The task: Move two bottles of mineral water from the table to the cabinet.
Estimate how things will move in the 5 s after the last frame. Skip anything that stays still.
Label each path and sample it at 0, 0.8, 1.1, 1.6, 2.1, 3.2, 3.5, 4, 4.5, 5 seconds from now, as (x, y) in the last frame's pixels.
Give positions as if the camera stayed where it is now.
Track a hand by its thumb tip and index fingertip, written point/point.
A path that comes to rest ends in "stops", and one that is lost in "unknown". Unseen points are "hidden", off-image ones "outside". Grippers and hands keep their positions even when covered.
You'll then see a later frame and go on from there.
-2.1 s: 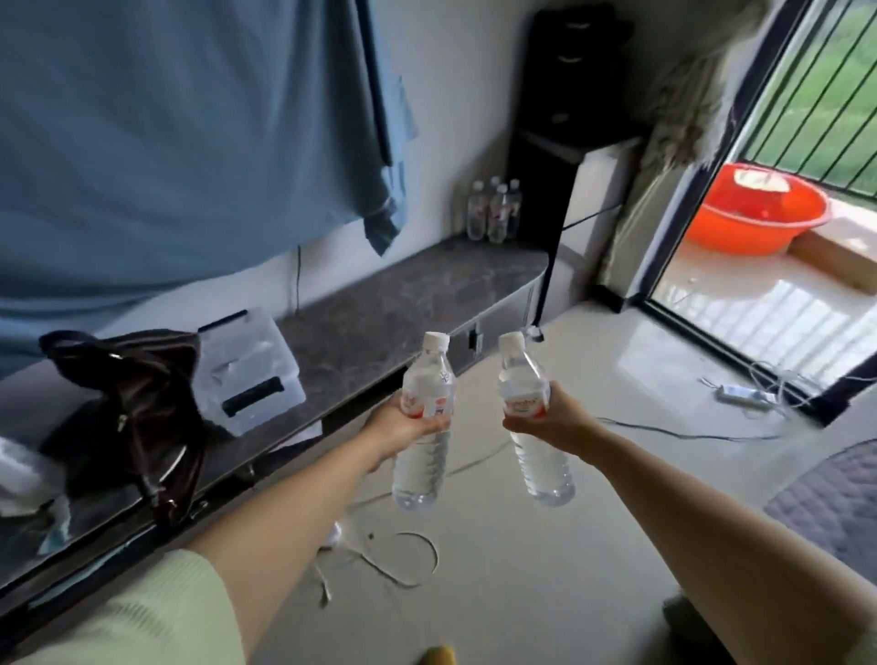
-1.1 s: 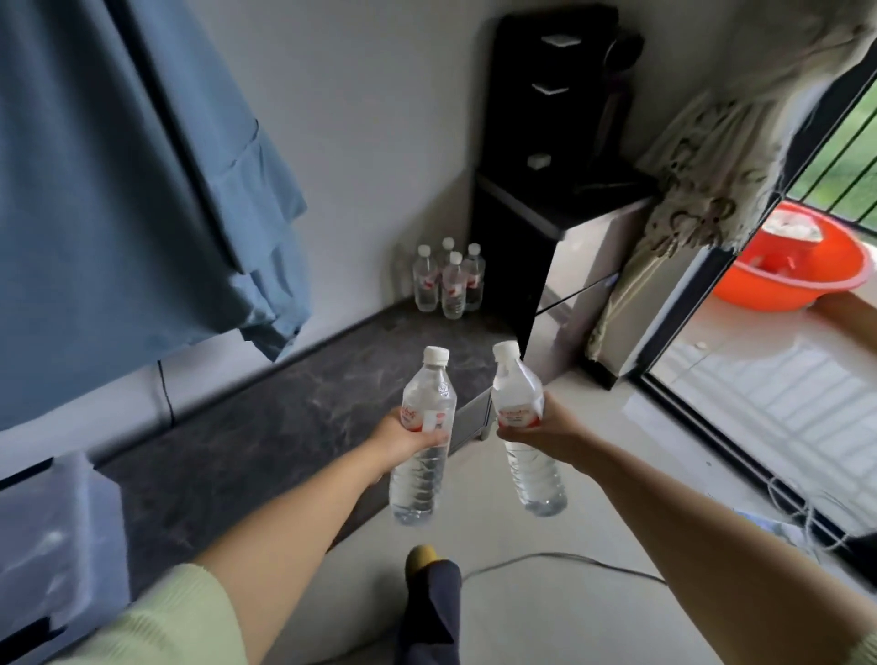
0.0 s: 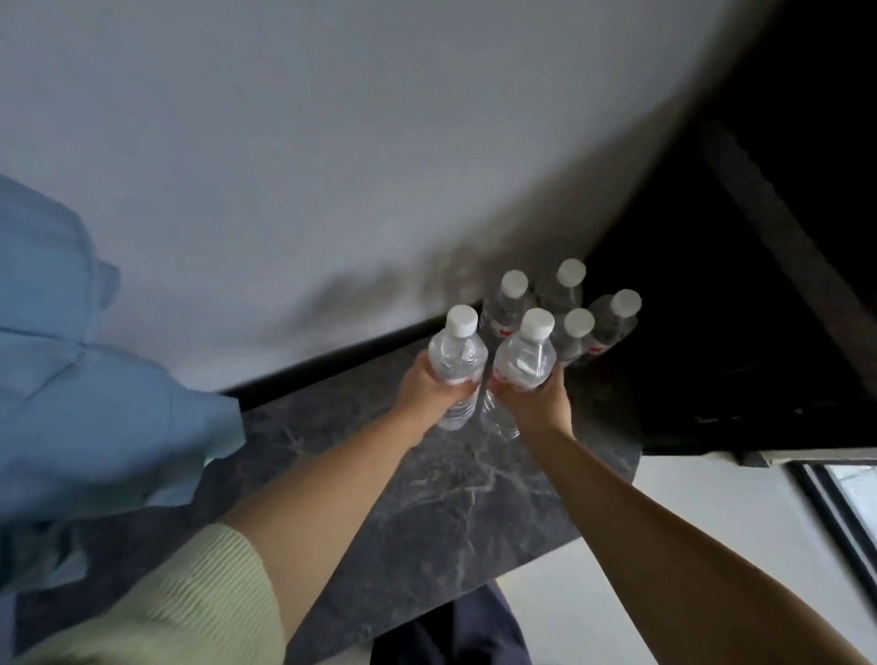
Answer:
clear water bottle with red label: (456, 367) (470, 331) (467, 341) (467, 341) (467, 341) hidden hidden hidden hidden hidden
left hand: (483, 382)/(462, 360) (493, 353)/(473, 317) (484, 351)/(440, 309) (519, 318)/(486, 248) (414, 377)/(356, 313) unknown
right hand: (486, 376)/(531, 354) (487, 360)/(532, 349) (494, 365)/(544, 359) (568, 350)/(617, 296) (495, 363)/(488, 302) unknown

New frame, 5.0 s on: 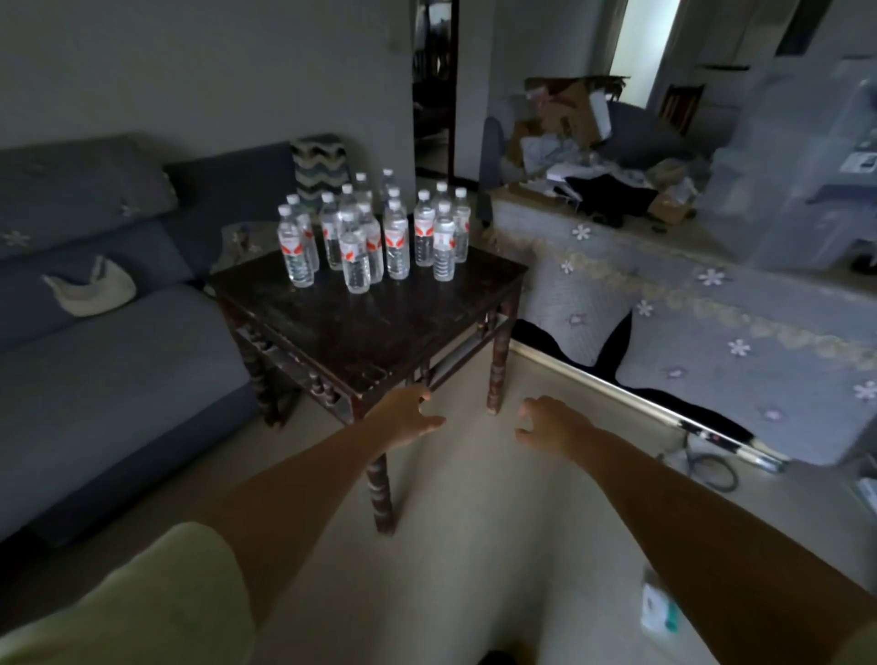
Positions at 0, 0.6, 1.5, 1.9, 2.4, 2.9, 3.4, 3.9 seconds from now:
clear water bottle with red label: (444, 243) (444, 243) (444, 243) (440, 240) (446, 244) (471, 235) (542, 250) (637, 328)
clear water bottle with red label: (460, 226) (460, 226) (460, 226) (456, 225) (465, 228) (509, 224) (591, 258) (701, 360)
left hand: (442, 418)/(425, 394) (466, 293)/(451, 284) (458, 245)/(426, 241) (457, 241)/(426, 242) (458, 237)/(439, 246) (485, 230)/(467, 234) (557, 249)/(545, 250) (654, 332)/(647, 337)
right hand: (513, 427)/(520, 409) (512, 291)/(517, 290) (460, 237)/(468, 225) (451, 231)/(459, 222) (460, 234)/(460, 230) (501, 228)/(503, 225) (575, 255)/(586, 258) (678, 348)/(689, 360)

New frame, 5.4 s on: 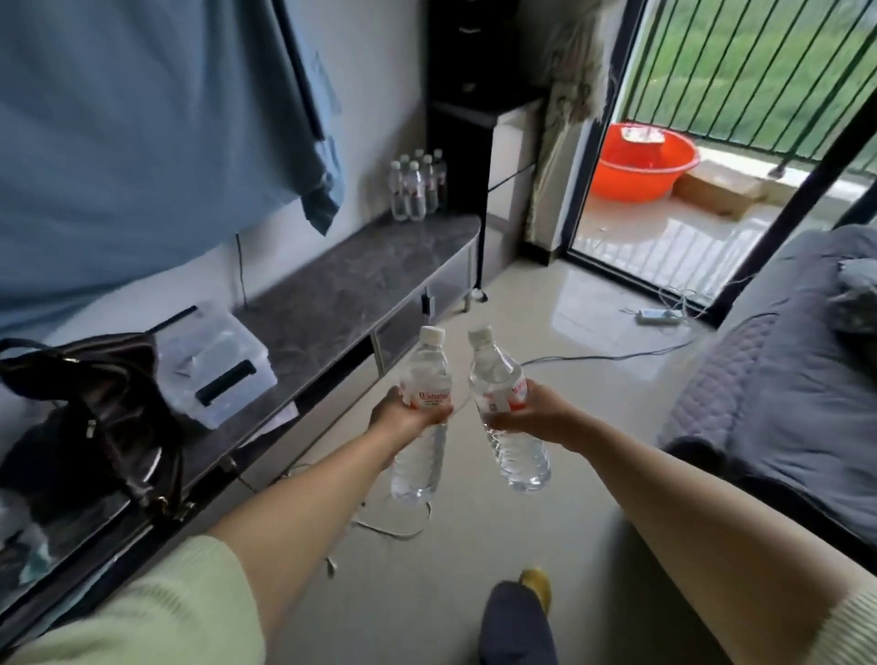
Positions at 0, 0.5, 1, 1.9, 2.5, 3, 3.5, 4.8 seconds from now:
clear water bottle with red label: (422, 414) (522, 302) (479, 195) (460, 153) (443, 180) (440, 188) (440, 186) (452, 140)
clear water bottle with red label: (507, 409) (602, 288) (539, 194) (497, 144) (464, 175) (454, 184) (455, 185) (462, 132)
left hand: (455, 408)/(432, 399) (548, 295)/(523, 297) (497, 197)/(484, 196) (471, 153)/(453, 162) (453, 185)/(442, 188) (449, 194)/(436, 194) (451, 191)/(434, 195) (417, 123)/(402, 127)
right hand: (488, 423)/(491, 405) (584, 297)/(585, 291) (528, 205)/(530, 198) (491, 151)/(490, 149) (459, 181)/(466, 179) (446, 189)/(454, 187) (447, 189)/(457, 187) (428, 122)/(421, 125)

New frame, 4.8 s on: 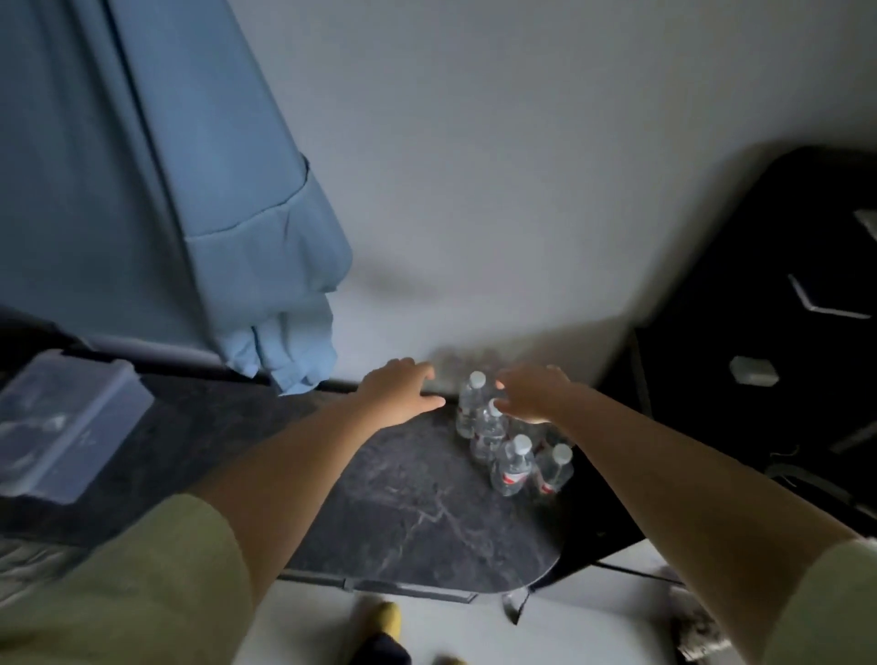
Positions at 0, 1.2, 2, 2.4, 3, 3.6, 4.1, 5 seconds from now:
left hand: (442, 396)/(431, 372) outside unknown
right hand: (493, 399)/(497, 384) outside unknown

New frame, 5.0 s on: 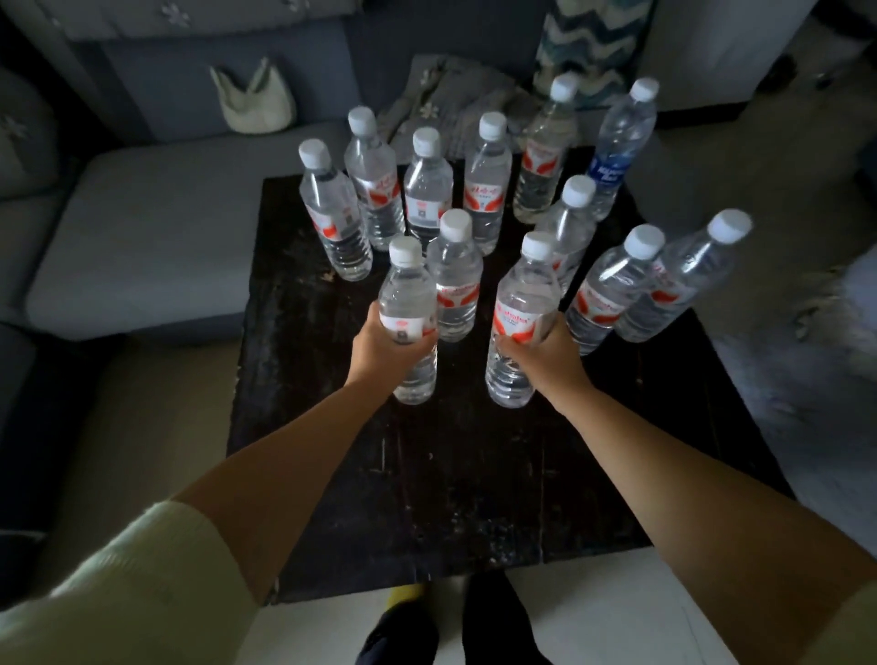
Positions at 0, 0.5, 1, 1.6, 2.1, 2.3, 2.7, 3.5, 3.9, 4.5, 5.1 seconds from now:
clear water bottle with red label: (408, 322) (480, 436) outside outside hidden hidden hidden hidden hidden hidden hidden
clear water bottle with red label: (521, 322) (601, 487) outside hidden hidden hidden hidden hidden hidden hidden hidden
left hand: (438, 336)/(404, 303) (503, 460)/(505, 424) outside unknown
right hand: (494, 339)/(516, 313) (565, 480)/(587, 466) outside unknown

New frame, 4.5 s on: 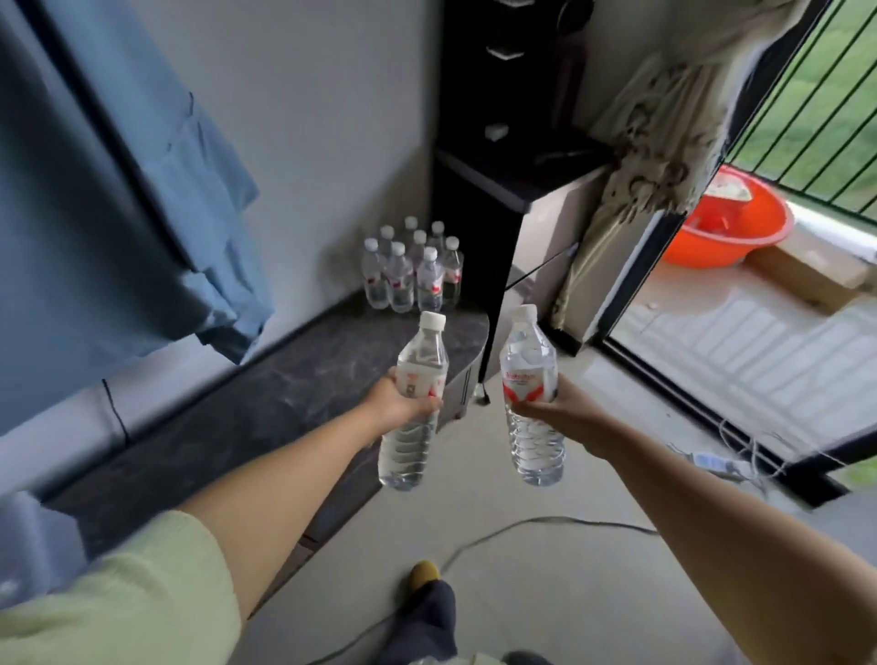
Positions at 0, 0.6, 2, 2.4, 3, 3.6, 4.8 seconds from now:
clear water bottle with red label: (414, 402) (405, 303) (384, 286) (386, 290) (386, 290) hidden hidden
clear water bottle with red label: (532, 396) (476, 301) (419, 305) (415, 308) (415, 308) hidden hidden
left hand: (440, 399)/(425, 380) (424, 309)/(401, 297) (403, 295)/(382, 280) (386, 293)/(362, 284) (343, 248)/(327, 240) (274, 347)/(239, 353) unknown
right hand: (506, 403)/(509, 383) (459, 300)/(467, 288) (398, 303)/(420, 296) (414, 296)/(429, 285) (395, 236)/(388, 228) (308, 305)/(288, 310) unknown

